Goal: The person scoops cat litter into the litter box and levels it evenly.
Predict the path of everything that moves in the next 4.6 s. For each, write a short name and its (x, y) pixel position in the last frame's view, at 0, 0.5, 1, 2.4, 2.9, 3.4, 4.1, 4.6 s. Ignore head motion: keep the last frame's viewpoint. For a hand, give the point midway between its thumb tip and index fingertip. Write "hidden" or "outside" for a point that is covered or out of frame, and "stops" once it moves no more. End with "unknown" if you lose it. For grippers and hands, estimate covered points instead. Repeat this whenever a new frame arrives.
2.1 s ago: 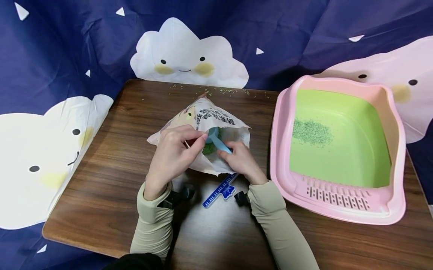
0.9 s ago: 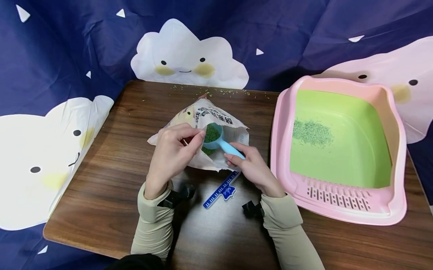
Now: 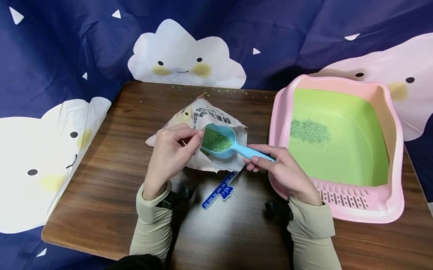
light blue plastic scoop: (228, 145) (236, 146) (244, 145) (268, 145) (292, 133) (316, 125) (337, 122) (346, 124)
right hand: (253, 152) (267, 153) (280, 154) (318, 157) (341, 153) (363, 149) (381, 148) (387, 151)

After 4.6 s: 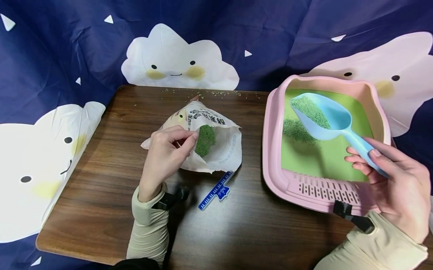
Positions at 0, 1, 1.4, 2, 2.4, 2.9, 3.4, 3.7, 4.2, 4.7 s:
light blue plastic scoop: (335, 122) (338, 133) (335, 137) (330, 140) (327, 142) (327, 143) (327, 147) (331, 148) (337, 148) (344, 147)
right hand: (373, 146) (370, 154) (366, 155) (358, 158) (352, 158) (350, 158) (350, 159) (354, 160) (360, 161) (366, 161)

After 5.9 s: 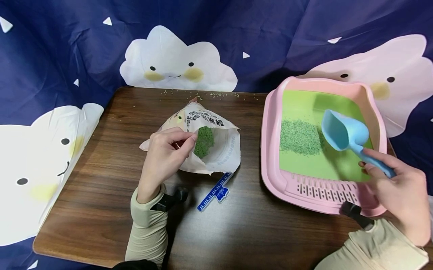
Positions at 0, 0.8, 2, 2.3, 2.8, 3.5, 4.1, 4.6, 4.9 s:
light blue plastic scoop: (352, 137) (339, 125) (288, 146) (279, 151) (249, 157) (243, 156) (229, 156) (228, 153) (225, 152)
right hand: (371, 159) (378, 153) (336, 162) (323, 164) (281, 165) (264, 161) (247, 161) (245, 157) (241, 156)

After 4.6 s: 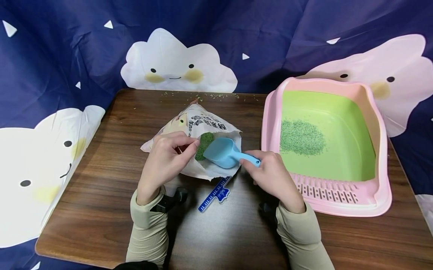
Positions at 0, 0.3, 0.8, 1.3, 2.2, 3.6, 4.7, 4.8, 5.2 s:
light blue plastic scoop: (228, 154) (226, 153) (220, 148) (215, 144) (210, 140) (209, 136) (216, 138) (218, 138) (224, 140)
left hand: (203, 145) (203, 145) (203, 146) (203, 146) (202, 146) (198, 138) stops
right hand: (245, 157) (242, 156) (234, 152) (230, 154) (215, 146) (221, 141) (241, 143) (243, 143) (254, 144)

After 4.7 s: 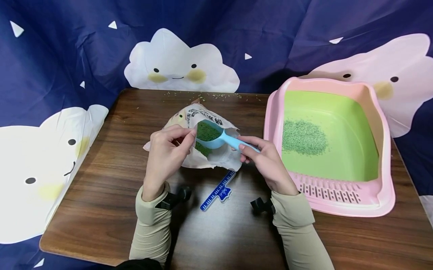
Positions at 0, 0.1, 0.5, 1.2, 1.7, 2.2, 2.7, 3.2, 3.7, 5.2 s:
light blue plastic scoop: (219, 137) (220, 137) (227, 139) (242, 139) (254, 140) (267, 137) (287, 129) (315, 125) (338, 128) (336, 147)
right hand: (243, 142) (245, 143) (256, 143) (282, 142) (301, 142) (316, 141) (339, 139) (368, 141) (393, 148) (384, 160)

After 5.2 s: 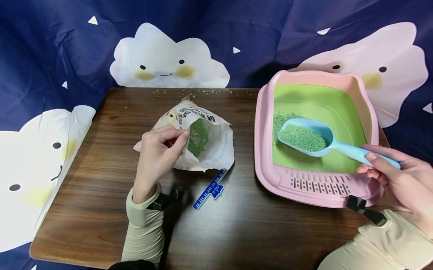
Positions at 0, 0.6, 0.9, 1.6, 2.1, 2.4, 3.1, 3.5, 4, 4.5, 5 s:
light blue plastic scoop: (325, 141) (321, 145) (320, 147) (327, 150) (333, 149) (338, 148) (349, 140) (347, 130) (295, 136) (234, 156) (221, 158)
left hand: (193, 135) (193, 135) (193, 135) (193, 136) (193, 136) (194, 136) (193, 136) (191, 135) (189, 138) (184, 144) (189, 148)
right hand: (372, 152) (361, 155) (357, 154) (363, 155) (371, 154) (374, 155) (382, 154) (391, 151) (351, 149) (275, 154) (245, 158)

